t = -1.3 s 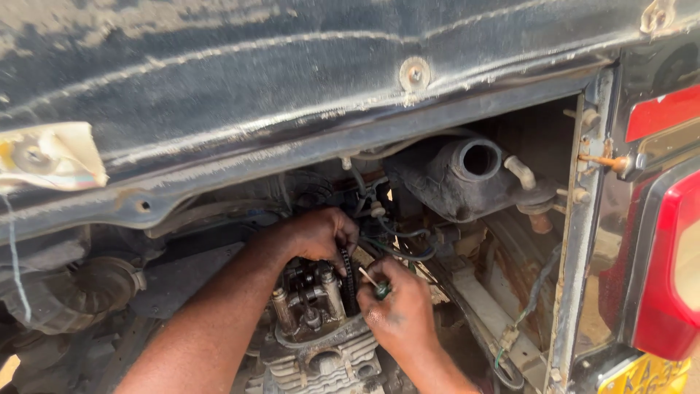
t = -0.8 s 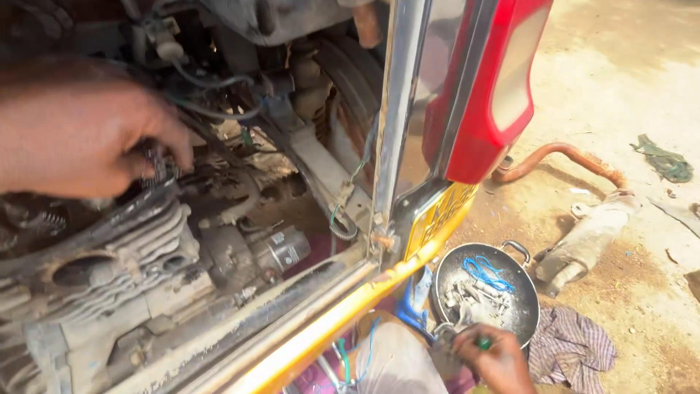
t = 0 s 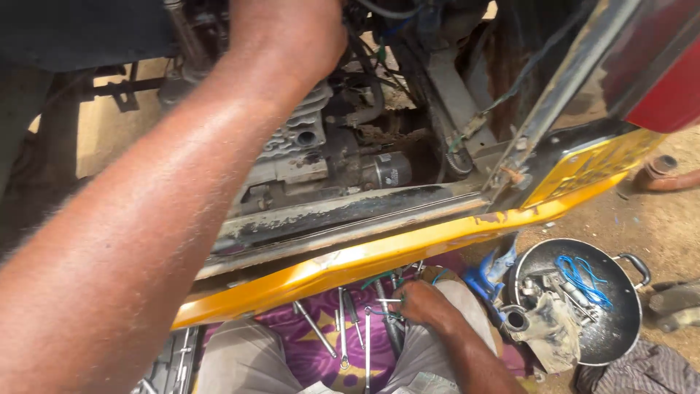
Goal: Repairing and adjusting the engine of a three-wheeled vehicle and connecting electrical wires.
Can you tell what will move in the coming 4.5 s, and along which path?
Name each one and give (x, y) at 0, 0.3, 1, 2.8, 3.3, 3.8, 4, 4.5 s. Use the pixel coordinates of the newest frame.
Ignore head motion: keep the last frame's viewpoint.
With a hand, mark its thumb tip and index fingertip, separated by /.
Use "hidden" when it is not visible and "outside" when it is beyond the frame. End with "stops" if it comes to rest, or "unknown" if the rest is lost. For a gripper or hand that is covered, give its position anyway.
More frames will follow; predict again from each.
blue electrical wire: hidden hidden hidden (406, 48) (360, 90) (385, 95) (396, 86) (397, 78)
metal timing chain: (327, 31) (333, 36) (355, 36) (344, 64) stops
right hand: (388, 308)/(396, 304) (332, 306)/(339, 296) unknown

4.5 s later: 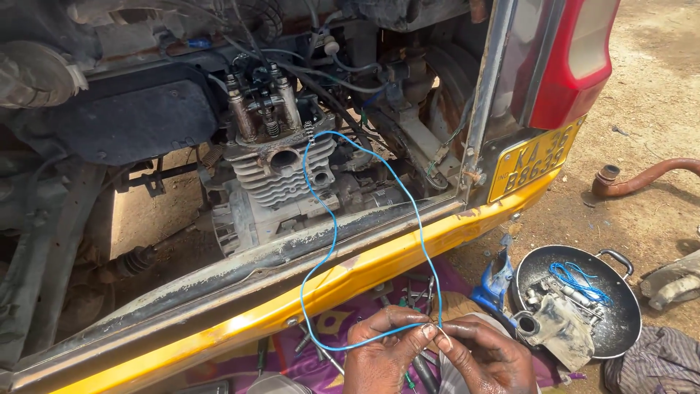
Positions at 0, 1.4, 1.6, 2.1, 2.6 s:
blue electrical wire: (341, 136) (325, 148) (331, 146) (337, 144) (326, 147)
left hand: (430, 333)/(428, 325) (425, 357)/(422, 347) (421, 349)/(420, 339) (417, 352)/(415, 345) (410, 350)/(406, 344)
right hand: (444, 345)/(441, 330) (459, 349)/(450, 339) (458, 358)/(455, 329) (451, 350)/(448, 328) (446, 343)/(429, 356)

